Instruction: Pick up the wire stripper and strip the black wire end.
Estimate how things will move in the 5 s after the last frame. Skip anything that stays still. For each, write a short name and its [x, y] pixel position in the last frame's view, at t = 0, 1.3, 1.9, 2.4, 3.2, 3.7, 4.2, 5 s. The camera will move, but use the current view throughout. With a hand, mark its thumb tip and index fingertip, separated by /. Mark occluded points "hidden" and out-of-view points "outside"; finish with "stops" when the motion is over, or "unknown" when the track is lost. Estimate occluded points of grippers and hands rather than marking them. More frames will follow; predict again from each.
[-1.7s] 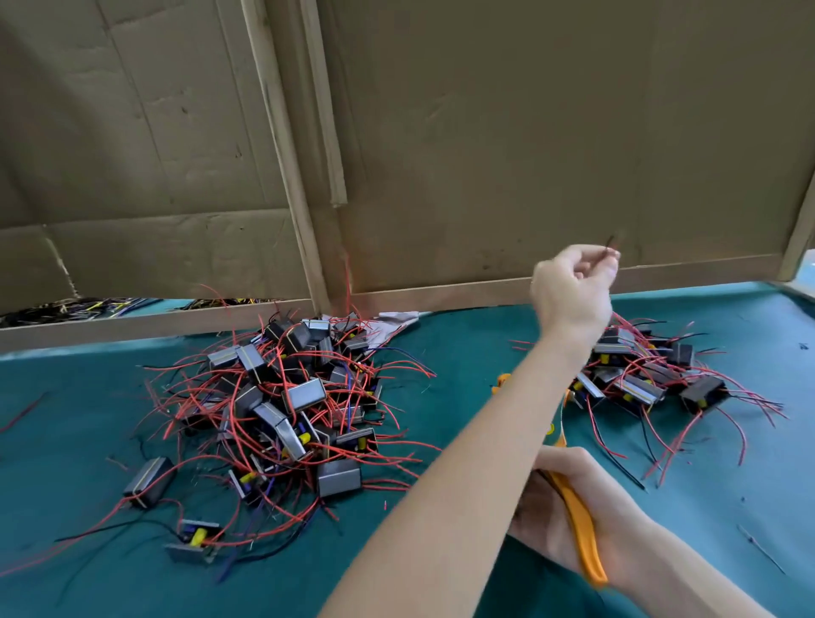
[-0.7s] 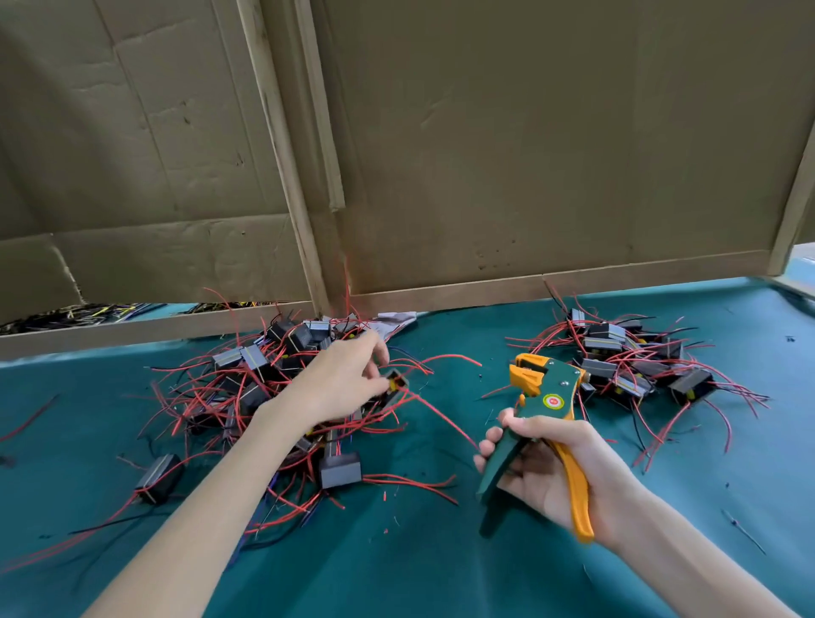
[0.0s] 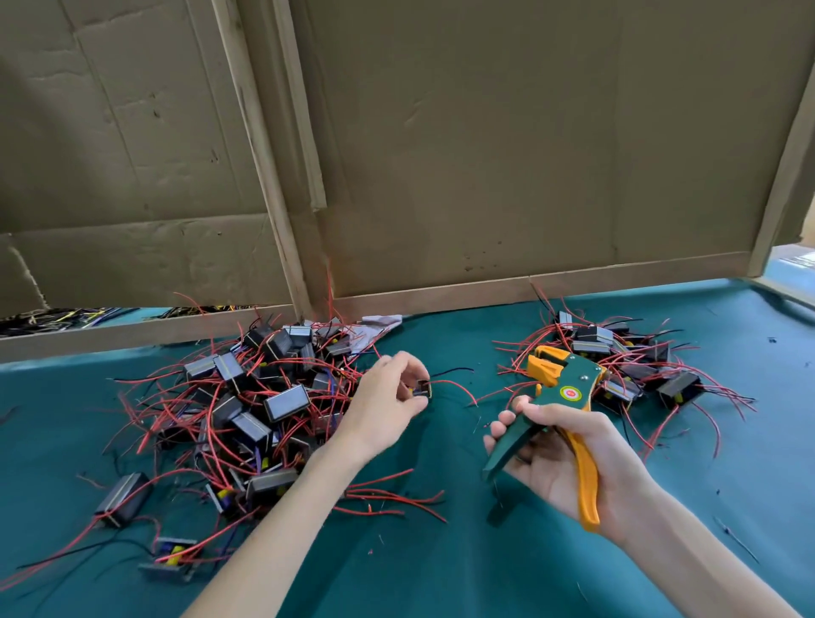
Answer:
green and orange wire stripper: [567, 405] [530, 426] [529, 435] [530, 447] [536, 429] [536, 432] [532, 438] [526, 438]
small gray module with wires: [416, 389] [396, 413] [397, 426] [379, 431] [417, 409] [406, 416] [401, 425] [404, 396]
left hand: [421, 400]/[429, 379] [431, 351]/[434, 346] [454, 362]/[454, 368] [458, 384]/[451, 387] [443, 361]/[460, 348] [448, 363]/[457, 367] [453, 373]/[458, 381] [434, 338]/[439, 344]
right hand: [518, 414]/[509, 407] [476, 482]/[474, 470] [473, 493]/[473, 479] [469, 495]/[483, 500] [474, 479]/[481, 474] [480, 482]/[482, 478] [478, 490]/[479, 488] [464, 467]/[459, 464]

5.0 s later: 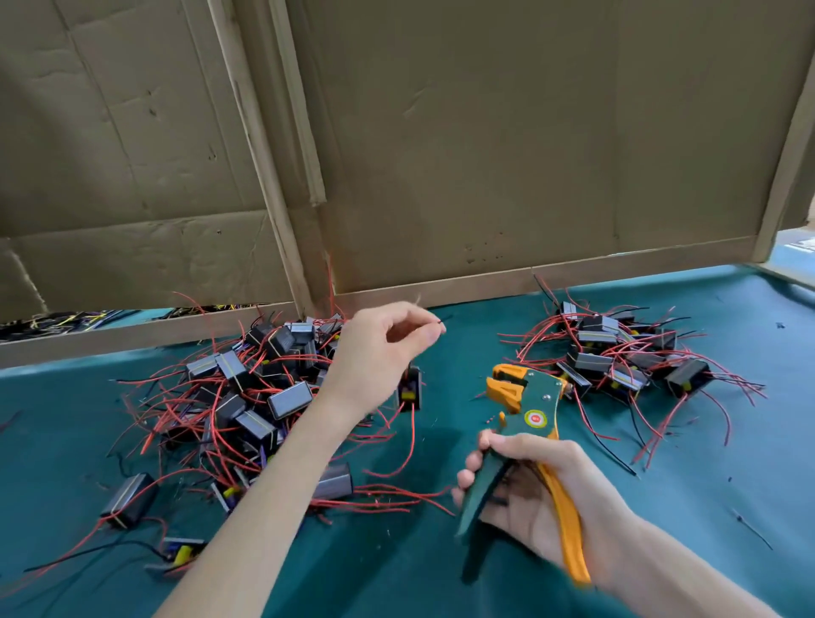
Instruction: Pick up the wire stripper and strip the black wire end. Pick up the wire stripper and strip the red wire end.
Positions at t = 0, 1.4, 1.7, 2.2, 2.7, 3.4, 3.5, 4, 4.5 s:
green and orange wire stripper: [534, 429] [522, 411] [534, 404] [537, 398] [538, 399] [538, 398] [538, 398] [540, 395] [534, 403]
small gray module with wires: [409, 389] [638, 322] stops
small gray module with wires: [289, 400] [315, 295] [379, 322] [402, 348] [392, 377] [375, 442] [383, 438] [406, 403] [400, 395]
left hand: [438, 330]/[443, 336] [345, 307]/[315, 277] [396, 332]/[405, 305] [394, 316]/[397, 286] [385, 333]/[396, 336] [402, 410]/[398, 403] [410, 404]/[407, 401] [442, 359]/[448, 352] [441, 355]/[434, 351]
right hand: [472, 459]/[466, 457] [495, 428]/[466, 428] [506, 420]/[474, 416] [507, 417]/[479, 411] [507, 419]/[480, 411] [507, 417]/[482, 411] [509, 416]/[482, 410] [506, 419]/[477, 411] [496, 435]/[471, 422]

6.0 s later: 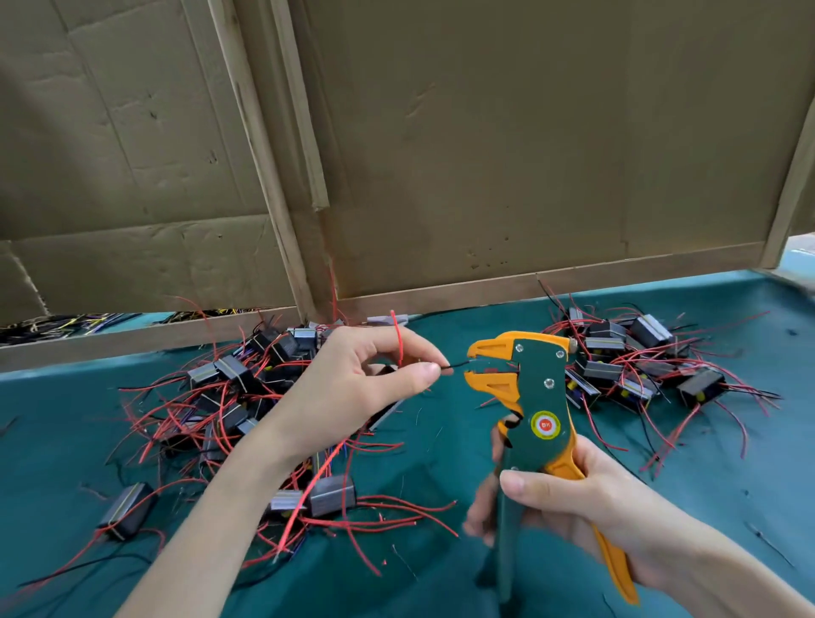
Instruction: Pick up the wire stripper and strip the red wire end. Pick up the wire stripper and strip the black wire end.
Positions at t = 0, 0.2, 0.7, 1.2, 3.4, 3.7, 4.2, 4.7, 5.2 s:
green and orange wire stripper: [545, 435] [543, 439] [541, 450] [560, 422] hidden [549, 424] stops
small gray module with wires: [385, 410] [383, 416] [379, 421] [419, 420] hidden [661, 344] stops
small gray module with wires: hidden hidden hidden hidden hidden hidden hidden [265, 333] [363, 352]
left hand: [442, 369]/[453, 368] [444, 371]/[449, 380] [447, 388]/[447, 393] [439, 369]/[457, 398] unknown
right hand: [496, 491]/[489, 461] [493, 494]/[497, 468] [482, 508]/[498, 496] [490, 465]/[493, 453] unknown

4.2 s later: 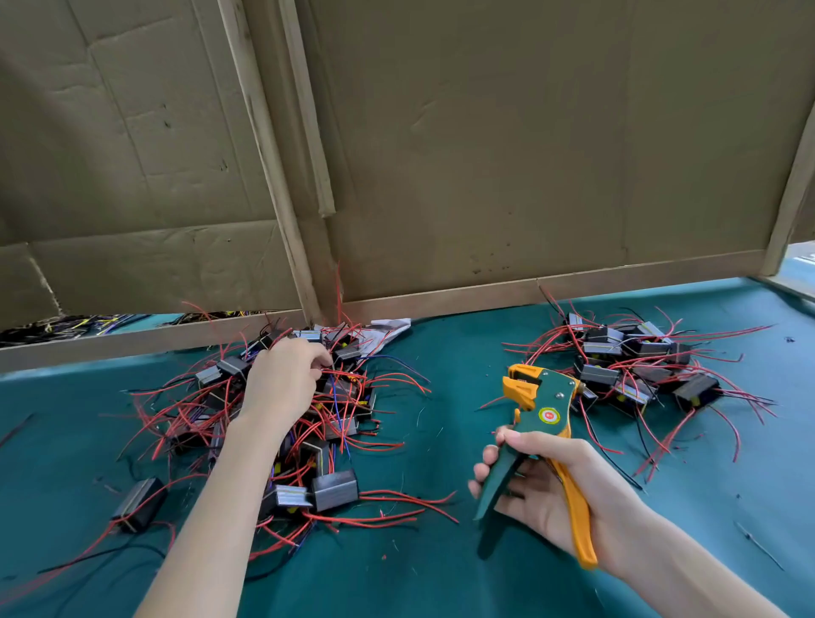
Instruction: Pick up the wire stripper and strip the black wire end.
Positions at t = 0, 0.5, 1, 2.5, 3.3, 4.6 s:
small gray module with wires: hidden [274, 335] [368, 354] [425, 385] [421, 396] [418, 391]
left hand: [312, 364]/[329, 356] [273, 298]/[276, 296] [358, 294]/[360, 303] [439, 367]/[453, 359] [454, 379]/[459, 377] [441, 367]/[447, 374]
right hand: [497, 448]/[490, 448] [497, 450]/[489, 447] [499, 444]/[493, 445] [500, 453]/[497, 445] [485, 488]/[483, 481] [483, 482]/[490, 480]

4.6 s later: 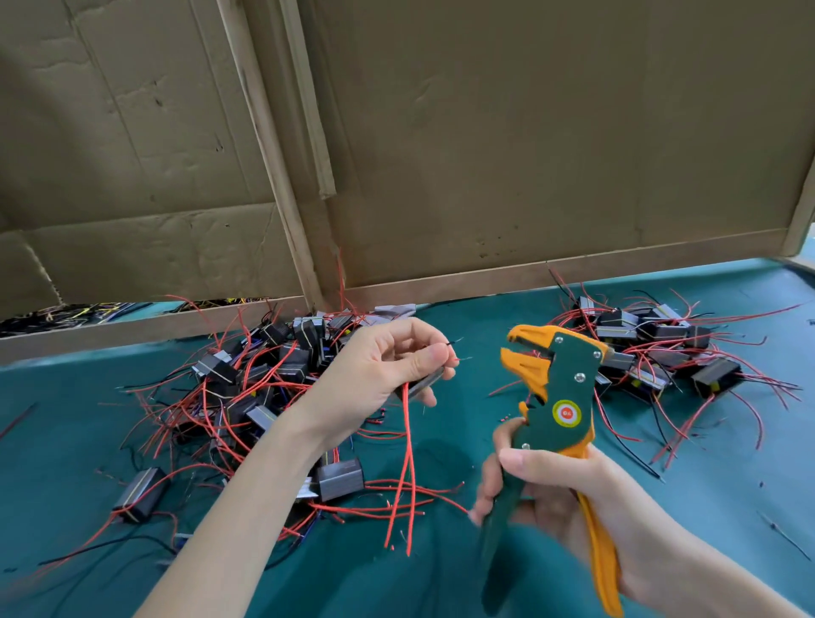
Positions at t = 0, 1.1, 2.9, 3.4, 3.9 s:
small gray module with wires: [424, 378] [419, 363] hidden hidden hidden
left hand: [449, 353]/[455, 360] [469, 360]/[469, 375] [602, 290]/[588, 277] [379, 363]/[380, 363] [359, 293]/[359, 291]
right hand: [495, 474]/[501, 471] [493, 491]/[499, 487] unknown

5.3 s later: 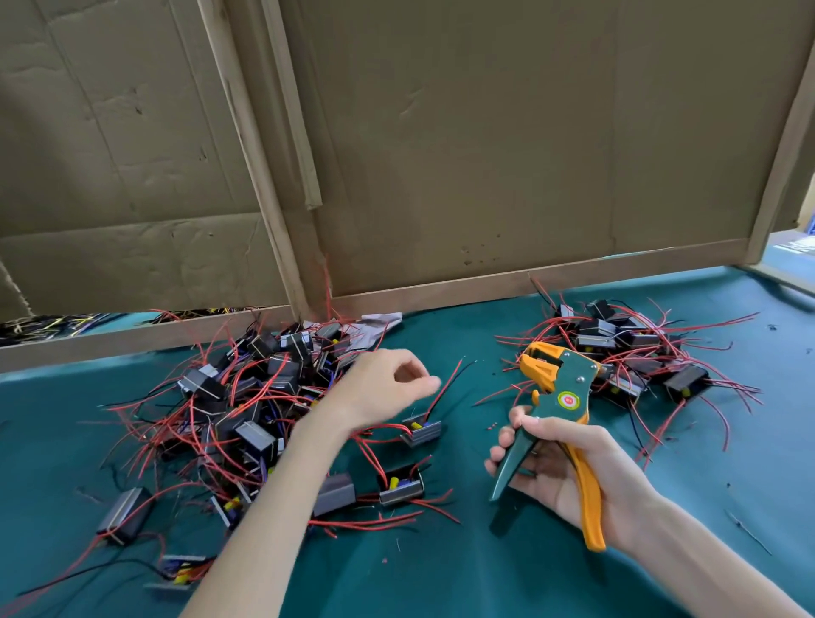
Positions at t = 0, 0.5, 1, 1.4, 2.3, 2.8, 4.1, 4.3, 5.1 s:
green and orange wire stripper: [565, 410] [552, 416] [543, 437] [541, 438] [547, 448] [543, 427] [539, 452] [543, 457] [535, 435]
small gray module with wires: [423, 431] [405, 407] [397, 426] [398, 424] [398, 434] [408, 423] [406, 437] [406, 438] [609, 265]
left hand: [434, 384]/[428, 386] [440, 362]/[451, 350] [456, 375]/[454, 378] [463, 371]/[462, 376] [462, 379]/[458, 384] [425, 336]/[437, 380] [457, 380]/[471, 419] [459, 384]/[472, 423] [597, 247]/[614, 229]
right hand: [515, 431]/[509, 428] [500, 453]/[494, 447] [487, 485]/[492, 480] [486, 490]/[487, 482] [482, 492]/[511, 503] [484, 474]/[485, 467] [482, 509]/[490, 502] [475, 515]/[495, 507] [483, 480]/[476, 476]

